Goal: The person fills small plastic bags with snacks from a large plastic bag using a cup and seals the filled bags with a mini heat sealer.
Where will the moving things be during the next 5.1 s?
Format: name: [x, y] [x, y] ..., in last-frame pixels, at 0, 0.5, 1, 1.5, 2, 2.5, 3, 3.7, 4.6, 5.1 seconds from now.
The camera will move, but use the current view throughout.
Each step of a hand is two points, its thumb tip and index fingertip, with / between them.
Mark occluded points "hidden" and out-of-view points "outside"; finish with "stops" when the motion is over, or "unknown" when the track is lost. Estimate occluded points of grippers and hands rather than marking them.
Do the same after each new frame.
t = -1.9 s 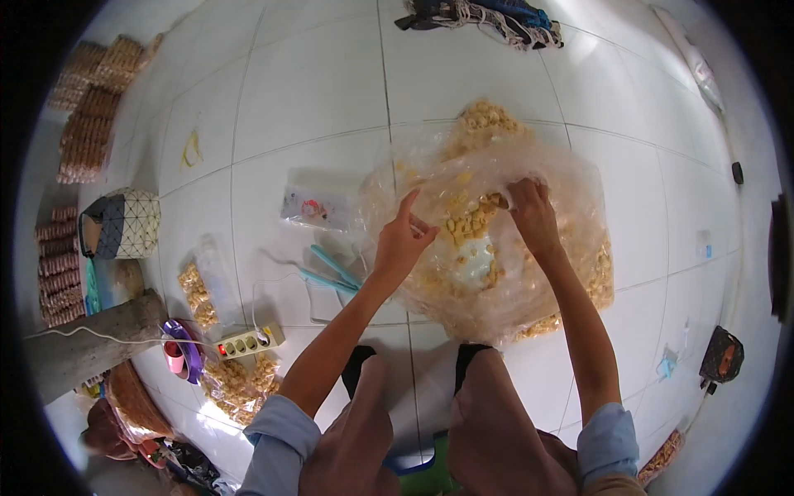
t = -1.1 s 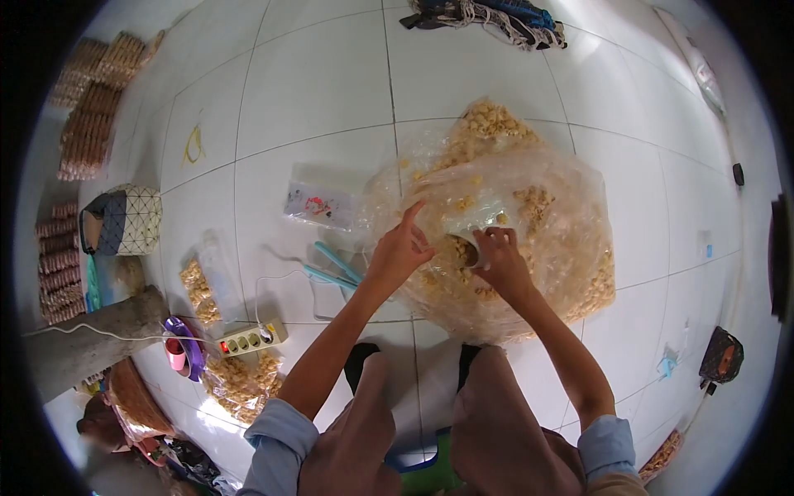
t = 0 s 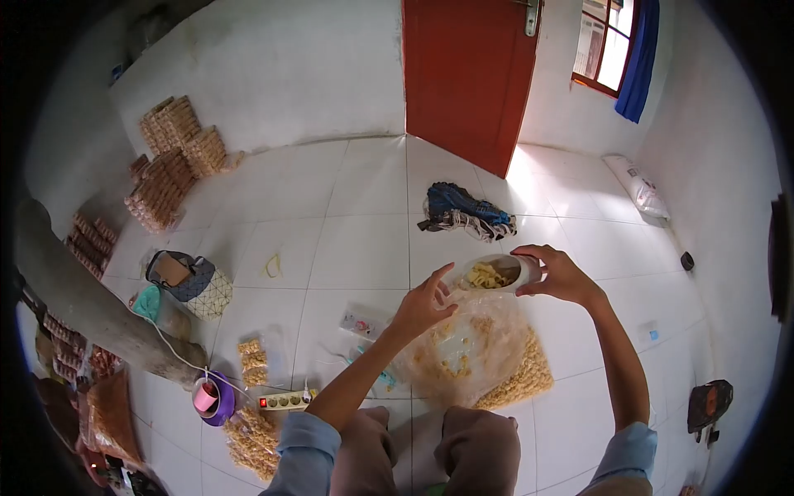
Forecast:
white plastic scoop cup: [502, 273] [477, 272] [486, 311] [454, 368] [460, 345] [439, 349] [494, 286] [485, 269] [462, 351] [449, 365]
small clear snack bag: [448, 291] [443, 299] [424, 308] [411, 338] [410, 341] [410, 337] [444, 300] [452, 288] [434, 294] [461, 287]
left hand: [456, 309]/[450, 264] [451, 314]/[445, 271] [433, 311]/[426, 284] [420, 340]/[413, 321] [420, 342]/[413, 323] [421, 339]/[410, 318] [455, 309]/[447, 278] [455, 306]/[451, 270] [447, 303]/[428, 270] [474, 298]/[445, 255]
right hand: [520, 293]/[516, 253] [502, 285]/[486, 244] [501, 324]/[497, 301] [459, 379]/[453, 359] [467, 357]/[470, 336] [444, 361]/[444, 340] [511, 303]/[515, 271] [503, 285]/[496, 251] [466, 362]/[472, 341] [462, 288]/[461, 267]

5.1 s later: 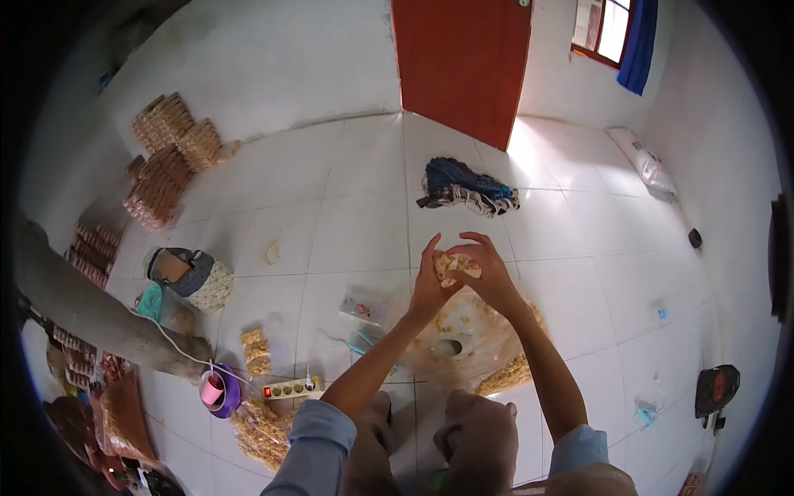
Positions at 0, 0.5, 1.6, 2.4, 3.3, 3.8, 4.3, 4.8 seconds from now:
small clear snack bag: [455, 268] [434, 282] [460, 303] [434, 297] [389, 317] [246, 361] [252, 342] [274, 334]
left hand: [470, 280]/[437, 234] [446, 295]/[433, 272] [455, 290]/[454, 276] [419, 264]/[423, 260] [383, 289]/[384, 283] [244, 353]/[233, 333] [259, 343]/[252, 323] [276, 334]/[272, 325]
right hand: [456, 269]/[454, 247] [452, 260]/[453, 256] [461, 279]/[470, 277] [449, 267]/[449, 268] [400, 280]/[407, 281] [237, 326]/[243, 323] [241, 305]/[248, 304] [344, 322]/[348, 320]

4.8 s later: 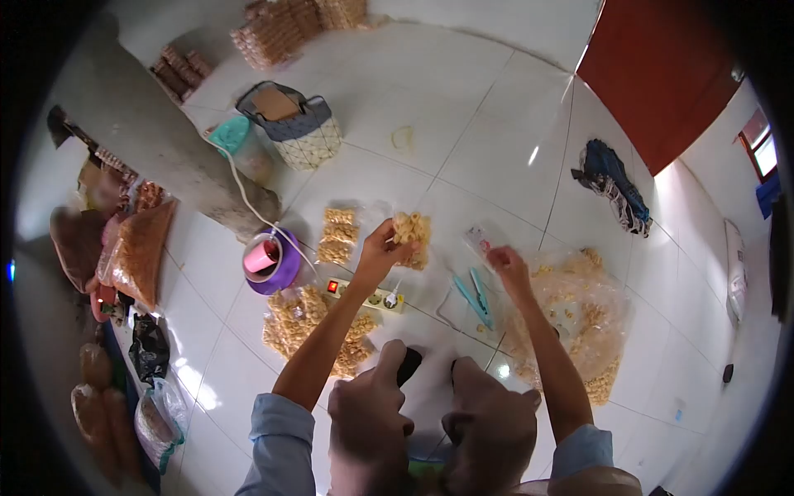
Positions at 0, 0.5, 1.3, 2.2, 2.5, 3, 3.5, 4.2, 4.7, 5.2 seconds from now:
small clear snack bag: [412, 239] [432, 287] [428, 290] [432, 299] [432, 296] [433, 296] [433, 295] [426, 290] [422, 273] [430, 274]
light blue mini heat sealer: [474, 298] [472, 291] [465, 293] [457, 291] [455, 287] [456, 285] [455, 282] [476, 276] [471, 282] [459, 290]
left hand: [417, 242]/[412, 226] [435, 287]/[434, 275] [430, 289]/[426, 281] [436, 299]/[431, 290] [437, 298]/[432, 284] [436, 299]/[430, 285] [435, 298]/[429, 284] [431, 284]/[426, 277] [424, 277]/[422, 266] [432, 287]/[428, 260]
right hand: [487, 260]/[490, 259] [472, 307]/[487, 291] [474, 307]/[474, 295] [464, 301]/[465, 294] [464, 300]/[467, 289] [464, 299]/[468, 285] [464, 298]/[468, 283] [475, 289]/[484, 279] [473, 296]/[479, 286] [462, 300]/[462, 294]

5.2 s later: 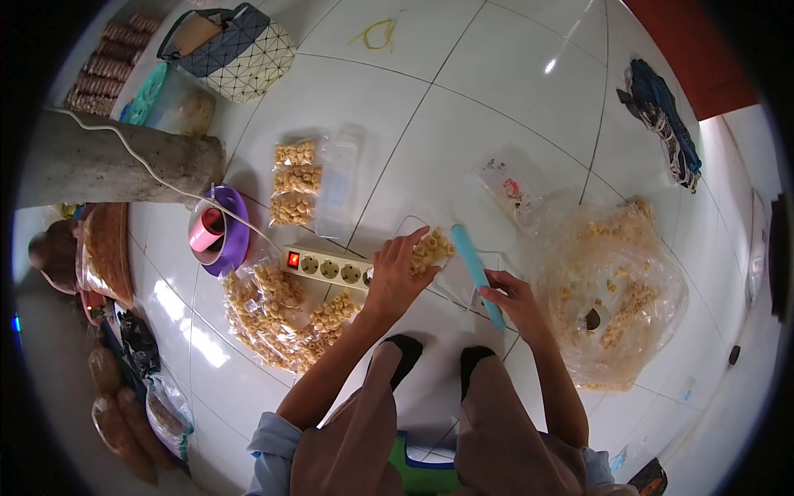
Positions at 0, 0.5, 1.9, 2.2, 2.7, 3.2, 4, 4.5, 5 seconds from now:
small clear snack bag: [431, 250] [440, 257] [435, 258] [431, 254] [427, 258] [411, 253] [160, 343] [273, 291] [273, 284]
light blue mini heat sealer: [476, 270] [475, 269] [471, 264] [488, 255] [479, 243] [480, 255] stops
left hand: [435, 269]/[426, 228] [440, 277]/[436, 236] [435, 274]/[429, 234] [431, 270]/[422, 234] [445, 275]/[418, 236] [402, 273]/[388, 238] [151, 429]/[128, 396] [288, 333]/[275, 321] [274, 338]/[262, 329]
right hand: [481, 290]/[480, 274] [478, 283]/[480, 271] [475, 288]/[479, 268] [487, 276]/[494, 260] [478, 266]/[500, 245] [423, 269]/[425, 254] [146, 409]/[147, 386] [309, 322]/[311, 302] [324, 314]/[321, 304]

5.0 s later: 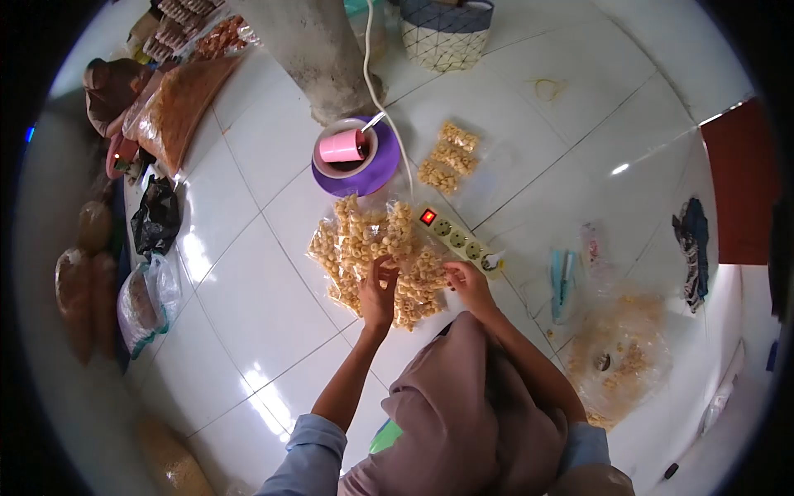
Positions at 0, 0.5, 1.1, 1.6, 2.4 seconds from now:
white power plug with cord: [491, 260] [491, 260] [491, 260] [508, 257] hidden
left hand: [396, 272]/[388, 259] [456, 328]/[458, 318] [484, 308]/[487, 292] [486, 281]/[487, 256] [560, 291]/[575, 269]
right hand: [449, 272]/[448, 262] [575, 337]/[572, 332] [508, 304]/[506, 299] [510, 251]/[511, 251] [672, 329]/[673, 319]

